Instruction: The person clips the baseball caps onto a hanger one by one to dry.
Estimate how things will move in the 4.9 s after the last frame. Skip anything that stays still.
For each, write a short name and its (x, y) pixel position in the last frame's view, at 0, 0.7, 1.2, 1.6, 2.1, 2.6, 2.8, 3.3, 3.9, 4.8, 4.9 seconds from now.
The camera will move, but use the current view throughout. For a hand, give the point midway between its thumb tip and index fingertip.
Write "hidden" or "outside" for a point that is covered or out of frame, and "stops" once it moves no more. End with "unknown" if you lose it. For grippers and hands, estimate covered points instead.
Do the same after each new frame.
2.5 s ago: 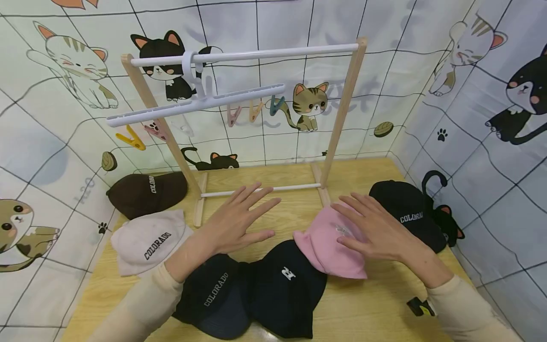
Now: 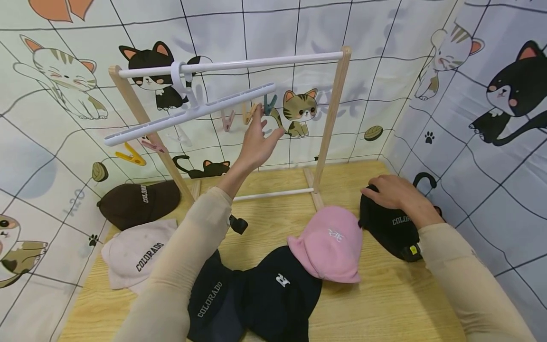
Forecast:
black COLORADO baseball cap: (392, 223) (389, 223) (384, 226) (381, 228) (384, 235) (380, 229) (376, 219) (360, 199) (342, 198) (299, 191) (297, 189)
white hanger with colored clips: (195, 113) (192, 116) (191, 116) (191, 118) (192, 118) (192, 118) (192, 118) (189, 119) (187, 119) (183, 118) (183, 119)
left hand: (274, 114) (281, 116) (283, 125) (281, 131) (282, 127) (282, 128) (283, 127) (280, 130) (281, 131) stops
right hand: (370, 188) (368, 186) (374, 189) (378, 194) (386, 196) (388, 195) (390, 188) (389, 179) (371, 174) (325, 164) (324, 163)

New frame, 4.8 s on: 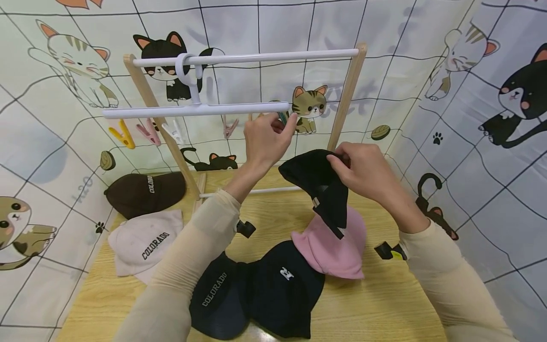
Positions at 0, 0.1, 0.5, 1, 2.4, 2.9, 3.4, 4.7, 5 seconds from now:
black COLORADO baseball cap: (321, 182) (319, 181) (308, 172) (298, 171) (286, 181) (286, 182) (289, 182) (293, 177) (294, 176)
white hanger with colored clips: (197, 110) (196, 110) (196, 111) (196, 112) (203, 113) (205, 113) (205, 113) (208, 112) (210, 111)
right hand: (335, 160) (334, 159) (324, 151) (313, 149) (300, 144) stops

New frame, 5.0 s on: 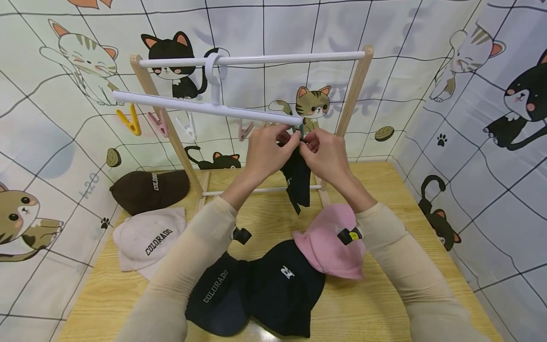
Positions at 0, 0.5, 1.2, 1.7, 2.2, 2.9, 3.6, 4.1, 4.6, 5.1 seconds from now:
black COLORADO baseball cap: (297, 175) (298, 169) (306, 166) (310, 166) (310, 167) (300, 174) stops
white hanger with colored clips: (215, 110) (223, 106) (241, 103) (249, 102) stops
left hand: (300, 133) (287, 137) (275, 152) (271, 171) (282, 199) (313, 243) (325, 253) (323, 255) (327, 254) (332, 261)
right hand: (306, 142) (310, 143) (322, 143) (327, 144) (327, 145) (326, 147) (308, 149) (302, 145) (298, 141) (299, 137)

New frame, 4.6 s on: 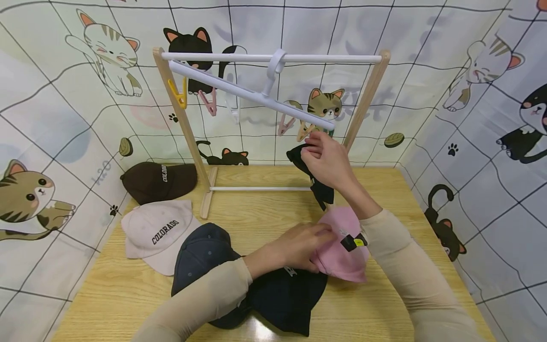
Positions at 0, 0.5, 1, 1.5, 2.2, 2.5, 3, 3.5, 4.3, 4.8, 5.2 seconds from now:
pink baseball cap: (342, 244) (343, 245) (342, 242) (341, 243) (340, 243) (340, 242) (340, 242) (338, 241) (329, 238) (307, 227) (298, 212)
left hand: (332, 255) (336, 262) (338, 255) (334, 250) (331, 247) (331, 247) (332, 246) (328, 235) (317, 216) (302, 198) (293, 186)
right hand: (309, 141) (310, 138) (305, 135) (303, 131) (300, 126) (299, 127) (300, 128) (299, 129) (296, 135) stops

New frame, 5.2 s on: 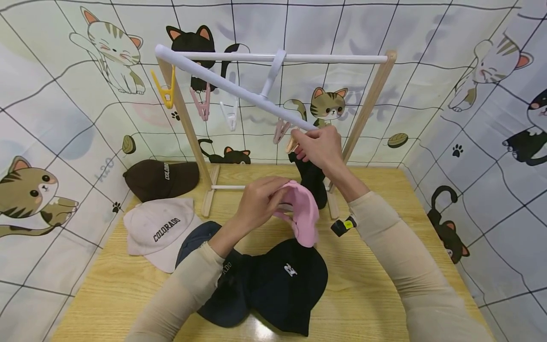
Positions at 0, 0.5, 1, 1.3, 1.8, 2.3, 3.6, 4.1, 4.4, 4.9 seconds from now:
pink baseball cap: (299, 212) (290, 203) (289, 201) (288, 198) (287, 194) (287, 192) (282, 192) stops
left hand: (294, 186) (287, 178) (287, 176) (287, 174) (288, 169) (290, 166) (288, 162) (290, 157) stops

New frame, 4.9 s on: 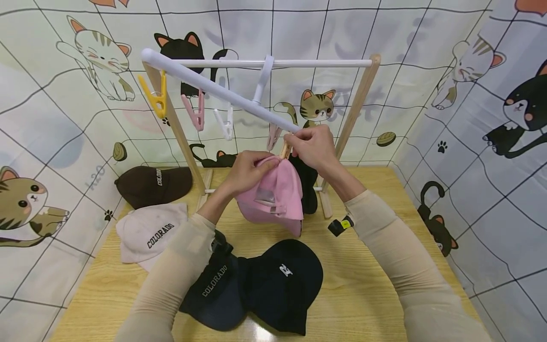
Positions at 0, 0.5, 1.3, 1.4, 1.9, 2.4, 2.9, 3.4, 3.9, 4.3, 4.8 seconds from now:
pink baseball cap: (273, 194) (273, 196) (277, 192) (277, 192) (276, 188) (275, 177) (273, 170) (272, 167) (269, 165) stops
left hand: (283, 161) (282, 161) (282, 161) (282, 161) (282, 157) (277, 150) (272, 151) (271, 156) (275, 180) (275, 195) (274, 205)
right hand: (290, 141) (290, 141) (291, 144) (291, 144) (289, 145) (290, 149) (292, 149) (292, 151) (291, 153) (289, 156) (284, 157)

